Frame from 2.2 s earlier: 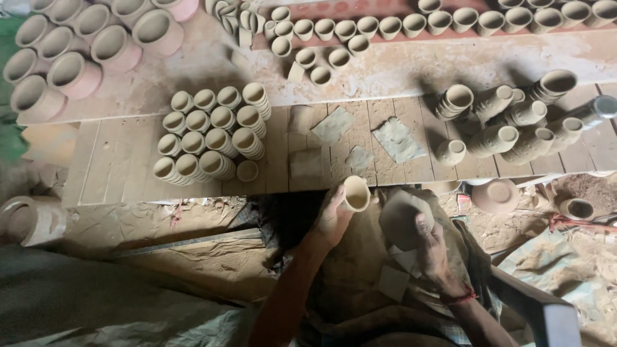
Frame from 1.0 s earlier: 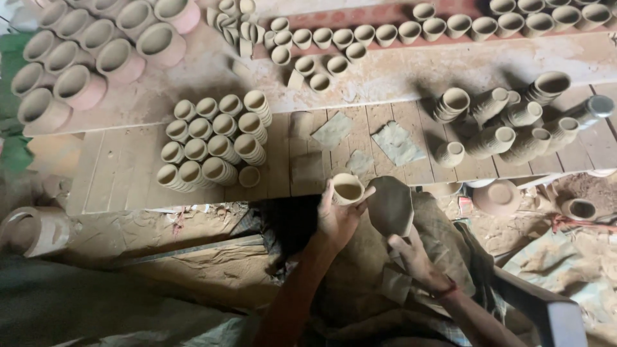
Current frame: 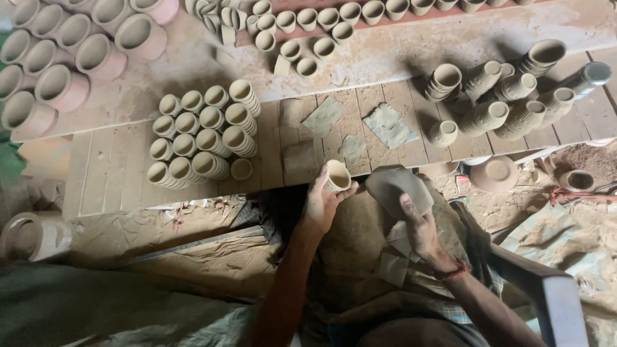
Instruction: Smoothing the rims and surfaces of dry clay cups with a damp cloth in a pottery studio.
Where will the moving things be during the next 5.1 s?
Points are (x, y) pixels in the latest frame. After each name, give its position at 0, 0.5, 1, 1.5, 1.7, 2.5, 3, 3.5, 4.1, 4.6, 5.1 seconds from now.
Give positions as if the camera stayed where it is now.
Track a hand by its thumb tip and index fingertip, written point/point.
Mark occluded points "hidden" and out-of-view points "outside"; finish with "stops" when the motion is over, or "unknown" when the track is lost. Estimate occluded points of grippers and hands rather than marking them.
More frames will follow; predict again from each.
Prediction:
small clay cup: (336, 176) (330, 183) (335, 191) (342, 190) (335, 187) (333, 193) (334, 191) (334, 191) (333, 188) (338, 212) (354, 233)
left hand: (322, 168)/(340, 168) (309, 170)/(339, 167) (322, 179)/(338, 180) (332, 173)/(345, 182) (322, 172)/(336, 179) (316, 177)/(337, 179) (318, 175)/(337, 178) (317, 173)/(335, 180) (318, 172)/(335, 181) (320, 198)/(338, 196) (347, 225)/(356, 213)
right hand: (406, 196)/(404, 182) (411, 197)/(412, 185) (415, 203)/(416, 187) (404, 207)/(400, 191) (403, 207)/(398, 190) (402, 210)/(395, 194) (402, 211)/(396, 195) (403, 210)/(396, 194) (404, 209)/(399, 195) (408, 206)/(405, 187) (414, 207)/(410, 188)

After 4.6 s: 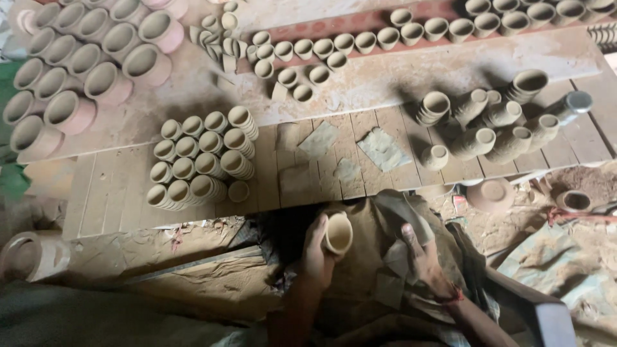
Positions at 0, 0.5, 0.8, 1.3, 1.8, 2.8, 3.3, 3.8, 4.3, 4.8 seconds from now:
small clay cup: (337, 233) (351, 253) (355, 241) (328, 192) (327, 197) (327, 194) (331, 190) (324, 203) (326, 201) (333, 202)
grey smoothing pad: (401, 213) (404, 213) (406, 217) (415, 213) (403, 213) (401, 211) (403, 210) (409, 226) (391, 226) (350, 224)
left hand: (320, 219)/(338, 217) (344, 246)/(354, 234) (354, 236)/(361, 222) (312, 176)/(335, 181) (311, 182)/(329, 191) (313, 178)/(331, 187) (314, 175)/(334, 181) (303, 187)/(330, 187) (308, 187)/(334, 185) (320, 191)/(337, 189)
right hand: (406, 228)/(404, 210) (411, 229)/(409, 211) (412, 229)/(408, 213) (417, 225)/(417, 208) (409, 221)/(411, 203) (406, 221)/(407, 203) (410, 222)/(409, 204) (413, 237)/(413, 222) (383, 241)/(378, 225) (339, 257)/(338, 215)

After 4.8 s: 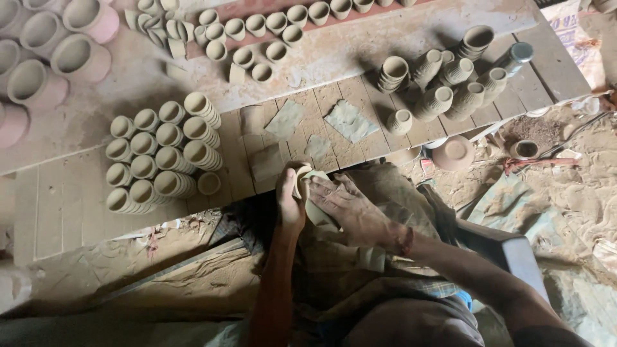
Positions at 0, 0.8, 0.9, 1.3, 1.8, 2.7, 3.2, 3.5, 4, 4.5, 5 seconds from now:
small clay cup: (303, 180) (310, 181) (309, 182) (304, 183) (303, 181) (302, 182) (301, 186) (299, 188) (298, 172) (293, 171) (275, 172)
grey smoothing pad: (323, 200) (341, 197) (344, 197) (351, 188) (357, 184) (354, 188) (339, 186) (319, 195) (330, 195) (365, 186) (371, 186)
left hand: (287, 171)/(304, 166) (306, 179)/(318, 171) (307, 175)/(318, 169) (286, 170)/(303, 164) (281, 168)/(307, 164) (281, 168)/(305, 162) (283, 172)/(299, 167) (287, 173)/(305, 169) (295, 167)/(305, 168) (307, 167)/(294, 166) (252, 153)/(269, 147)
right hand: (318, 233)/(310, 193) (346, 192)/(334, 188) (353, 187)/(340, 186) (357, 197)/(345, 185) (364, 197)/(363, 183) (360, 204)/(355, 186) (376, 178)/(347, 172) (335, 192)/(308, 184) (341, 182)/(329, 179) (377, 188)/(369, 181) (382, 193)/(387, 189)

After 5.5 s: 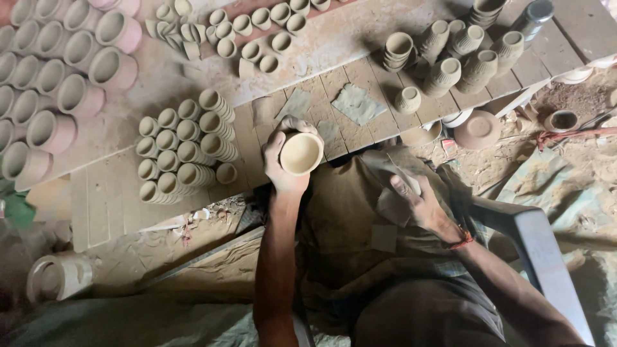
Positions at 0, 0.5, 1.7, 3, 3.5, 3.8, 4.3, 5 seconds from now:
small clay cup: (301, 153) (286, 155) (310, 177) (327, 173) (325, 169) (324, 167) hidden hidden
grey smoothing pad: (393, 172) (396, 167) (323, 173) (335, 160) (320, 151) (331, 165) (313, 160) (318, 158)
left hand: (277, 136)/(299, 131) (267, 135)/(288, 136) (297, 162)/(311, 133) (322, 152)/(340, 146) (308, 179)/(312, 155) (321, 158)/(336, 154) (320, 160)/(314, 146) (310, 199)/(301, 164)
right hand: (397, 180)/(401, 171) (403, 179)/(410, 169) (323, 208)/(313, 172) (330, 190)/(330, 147) (315, 187)/(306, 156) (327, 203)/(320, 164) (313, 200)/(303, 164) (312, 198)/(304, 160)

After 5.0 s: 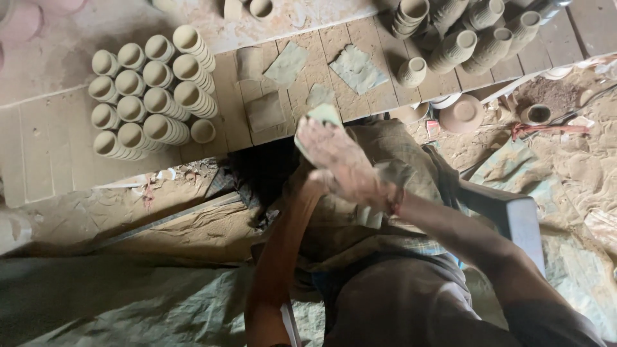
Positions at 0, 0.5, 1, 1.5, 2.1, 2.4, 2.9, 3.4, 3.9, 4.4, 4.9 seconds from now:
small clay cup: hidden (309, 132) (325, 117) (286, 117) (329, 128) (304, 146) (206, 160) (190, 146) (207, 138) (223, 131) (223, 131)
grey smoothing pad: (319, 130) (336, 133) (346, 131) (364, 145) (389, 152) (398, 154) (410, 164) (408, 170) (403, 169) (399, 166) (397, 168)
left hand: (302, 175)/(293, 136) (297, 115)/(309, 118) (325, 111)/(320, 107) (256, 97)/(278, 90) (299, 119)/(323, 106) (310, 158)/(298, 127) (223, 162)/(213, 153) (202, 150)/(195, 145) (220, 137)/(204, 126) (316, 110)/(309, 92) (342, 122)/(338, 101)
right hand: (311, 176)/(301, 131) (354, 144)/(331, 120) (366, 117)/(337, 117) (396, 131)/(373, 122) (420, 140)/(389, 134) (431, 144)/(404, 140) (438, 157)/(418, 152) (439, 161)/(416, 152) (434, 159)/(410, 153) (428, 157)/(404, 154) (425, 158)/(405, 149)

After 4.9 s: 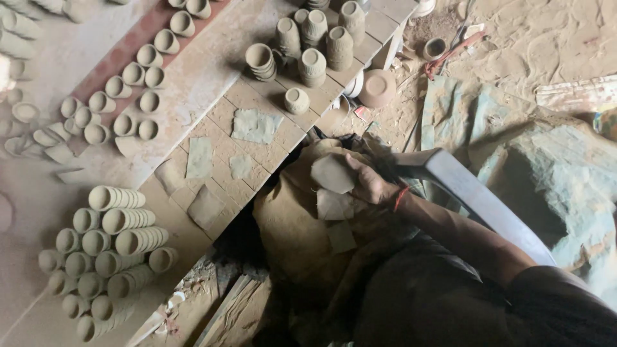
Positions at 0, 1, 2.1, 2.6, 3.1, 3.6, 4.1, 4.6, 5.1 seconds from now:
grey smoothing pad: (334, 173) (335, 175) (341, 182) (338, 167) (335, 171) (331, 171) (324, 174) (309, 172) (281, 181)
small patterned clay cup: (148, 129) (148, 129) (185, 125) (206, 131) (250, 198) (239, 196) (237, 206) (238, 203) (247, 186)
left hand: (244, 189)/(229, 174) (280, 148)/(270, 132) (182, 132)/(187, 137) (190, 151)/(204, 143) (235, 199)/(246, 208) (225, 204)/(233, 187) (221, 207)/(237, 192) (226, 203)/(240, 188) (267, 195)/(263, 180)
right hand: (350, 153)/(333, 151) (350, 159)/(332, 161) (351, 171)/(347, 144) (352, 155)/(334, 155) (353, 162)/(339, 154) (342, 164)/(327, 166) (336, 168)/(323, 165) (324, 164)/(314, 159) (292, 164)/(270, 167)

